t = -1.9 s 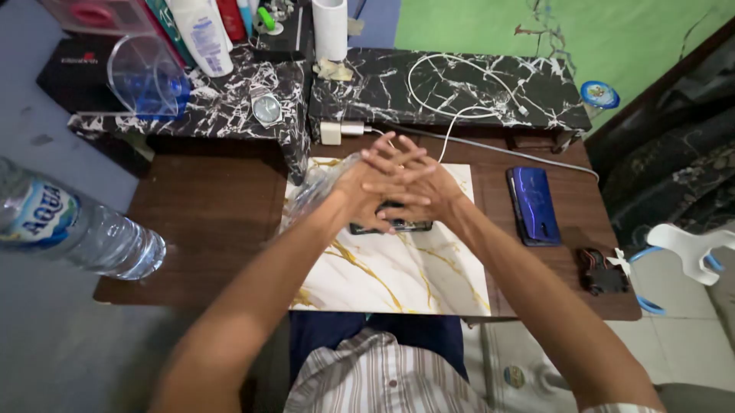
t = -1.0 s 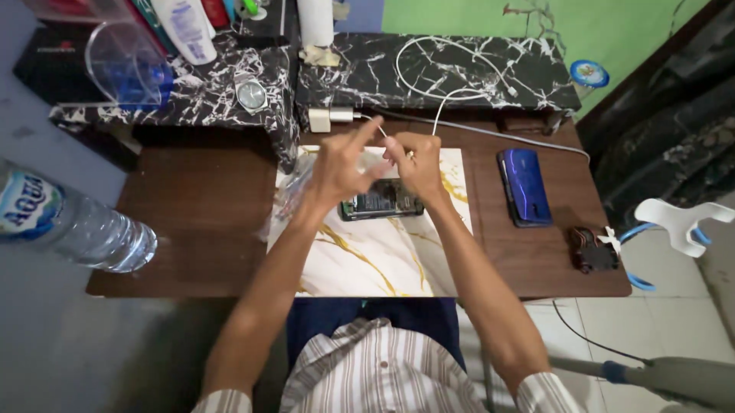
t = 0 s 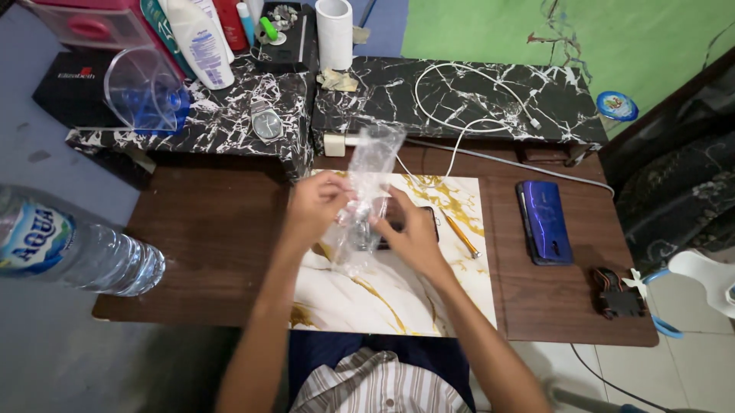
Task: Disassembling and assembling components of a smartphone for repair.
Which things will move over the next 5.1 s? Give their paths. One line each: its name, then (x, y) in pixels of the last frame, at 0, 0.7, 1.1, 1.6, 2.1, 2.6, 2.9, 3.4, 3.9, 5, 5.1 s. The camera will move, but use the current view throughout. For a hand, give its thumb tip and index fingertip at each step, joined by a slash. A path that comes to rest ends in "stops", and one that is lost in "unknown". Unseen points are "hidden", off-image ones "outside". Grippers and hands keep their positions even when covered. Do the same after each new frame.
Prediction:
clear plastic bag: (365, 195) (397, 208) (467, 182) (480, 168) stops
opened phone with black battery: (396, 227) (396, 227) (396, 227) (395, 227) (396, 226) (398, 229) (403, 225) (430, 215) (421, 227) (434, 225) (434, 225)
phone inner back frame with camera cutouts: hidden hidden hidden hidden hidden hidden hidden (379, 227) (368, 215) (374, 209) (364, 204)
left hand: (349, 194)/(350, 188) (385, 207)/(375, 160) (379, 200)/(370, 173) (385, 252)/(386, 207) (387, 253)/(387, 202) (391, 253)/(391, 187) (392, 257)/(375, 179) (377, 252)/(374, 201) (372, 247)/(348, 201) (387, 234)/(354, 196) (375, 231)/(345, 193)
right hand: (372, 219)/(383, 188) (413, 199)/(413, 193) (472, 191)/(483, 176) (498, 182)/(549, 174) (402, 250)/(406, 198) (402, 257)/(388, 213) (408, 256)/(406, 212) (428, 241)/(443, 204) (406, 251)/(432, 220) (419, 244)/(448, 212) (419, 246)/(450, 214)

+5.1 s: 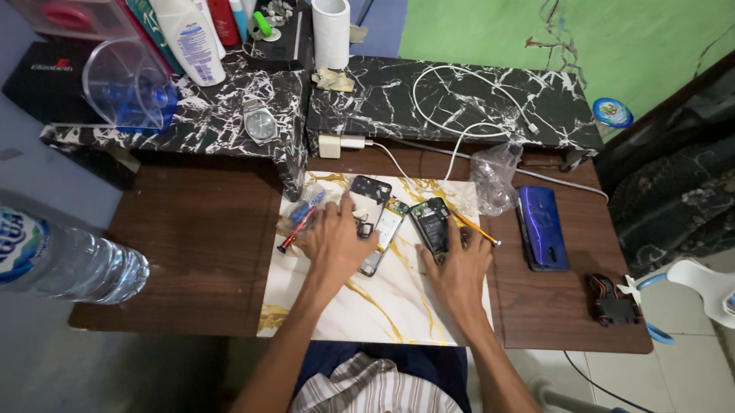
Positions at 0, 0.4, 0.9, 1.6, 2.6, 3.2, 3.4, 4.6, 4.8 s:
opened phone with black battery: (435, 228) (435, 228) (437, 228) (438, 235) (437, 223) (448, 214) (461, 220) stops
phone inner back frame with camera cutouts: (365, 208) (348, 203) (348, 202) (350, 200) (353, 197) (340, 202) stops
phone screen and chassis: (385, 236) (385, 236) (385, 236) (385, 236) (385, 236) (373, 224) (372, 223) (382, 232) (380, 230)
orange screwdriver: (473, 226) (473, 226) (473, 226) (462, 217) hidden hidden (410, 213) hidden hidden
left hand: (376, 235)/(345, 195) (359, 231)/(329, 198) (361, 228)/(337, 202) (361, 228)/(341, 200) (360, 224)/(340, 196) (382, 266)/(349, 240) (381, 269)/(350, 237) (380, 273)/(356, 233) (379, 271)/(357, 233)
right hand: (421, 250)/(453, 218) (422, 251)/(455, 219) (424, 249)/(457, 219) (474, 226)/(468, 212) (421, 237)/(452, 203) (438, 228)/(445, 207) (426, 239)/(426, 228) (409, 227)/(408, 216) (402, 224)/(400, 215)

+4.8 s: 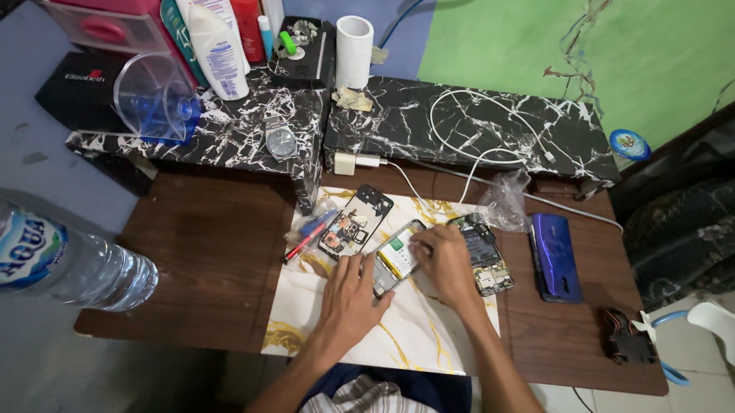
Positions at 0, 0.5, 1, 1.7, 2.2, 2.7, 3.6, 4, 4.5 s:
right hand: (416, 249)/(414, 239) (419, 247)/(419, 243) (427, 293)/(424, 284) (424, 291)/(423, 285) (374, 228)/(372, 222) (387, 226)/(379, 216) (433, 236)/(423, 224) (429, 235)/(424, 222) (419, 239)/(418, 222)

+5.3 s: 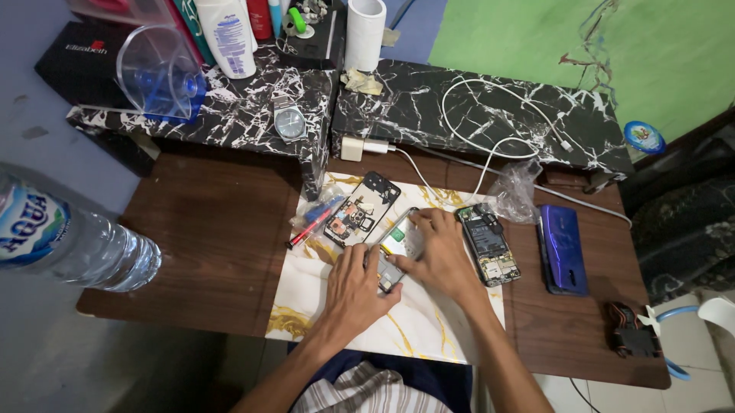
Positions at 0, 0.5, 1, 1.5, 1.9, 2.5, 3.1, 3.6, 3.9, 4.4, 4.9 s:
white phone battery with yellow edges: (400, 240) (400, 240) (397, 242) (397, 245) (395, 246) (397, 248) (400, 243) (414, 239) (425, 215) (417, 193) (422, 181)
right hand: (393, 261)/(416, 217) (399, 269)/(411, 219) (398, 270)/(398, 225) (401, 269)/(394, 224) (397, 270)/(390, 230) (402, 270)/(395, 236) (412, 278)/(400, 236) (425, 239)/(422, 227) (445, 214)/(446, 208) (438, 194)/(435, 188) (438, 186)/(435, 185)

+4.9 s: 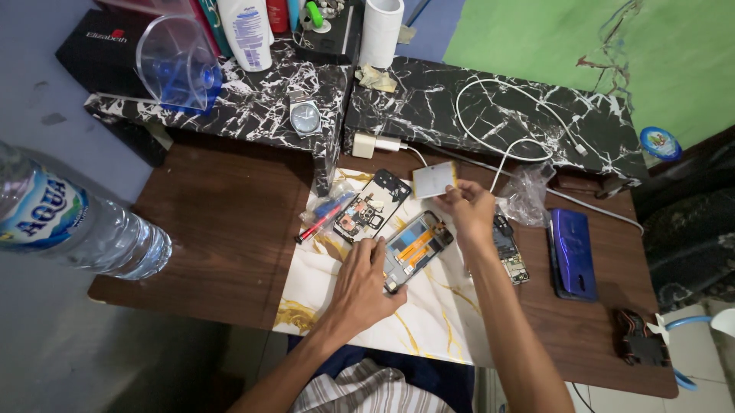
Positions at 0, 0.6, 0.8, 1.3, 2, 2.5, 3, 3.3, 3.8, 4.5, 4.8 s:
phone screen and chassis: (415, 249) (413, 249) (413, 250) (410, 250) (420, 233) (409, 226) (400, 224) (391, 219) (367, 207) (345, 213) (344, 213)
left hand: (402, 288)/(381, 240) (401, 288)/(383, 241) (401, 289)/(382, 240) (397, 287)/(386, 239) (383, 247)/(365, 216) (410, 239)/(412, 222) (381, 221)/(410, 222) (367, 215)/(399, 204) (342, 206)/(376, 194) (317, 212)/(358, 199) (314, 212)/(358, 197)
right hand: (450, 185)/(446, 185) (453, 191)/(457, 183) (451, 193)/(454, 185) (426, 234)/(431, 207) (448, 241)/(452, 235) (423, 264)/(431, 258) (396, 288)/(402, 258) (433, 265)/(427, 252) (438, 284)/(432, 277) (414, 309)/(413, 303) (409, 271)/(406, 268)

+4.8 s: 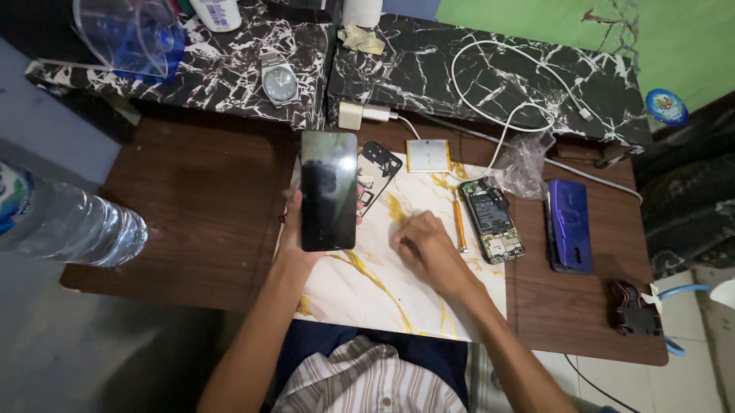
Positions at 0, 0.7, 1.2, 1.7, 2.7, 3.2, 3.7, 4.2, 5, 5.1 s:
phone screen and chassis: (328, 190) (331, 190) (328, 189) (327, 188) (334, 196) (395, 218) (415, 207) stops
left hand: (295, 191)/(344, 172) (299, 191)/(351, 176) (295, 192)/(348, 171) (292, 192)/(346, 171) (301, 199)/(353, 180) (394, 228)/(403, 209) (422, 215)/(425, 186) (418, 217)/(415, 197) stops
right hand: (400, 249)/(397, 247) (409, 289)/(402, 280) (402, 309)/(397, 303) (399, 231)/(396, 229) (390, 196)/(386, 191) (420, 179)/(409, 179) (424, 195)/(435, 165) (420, 197)/(431, 154) (425, 198)/(433, 155) (426, 197)/(434, 155)

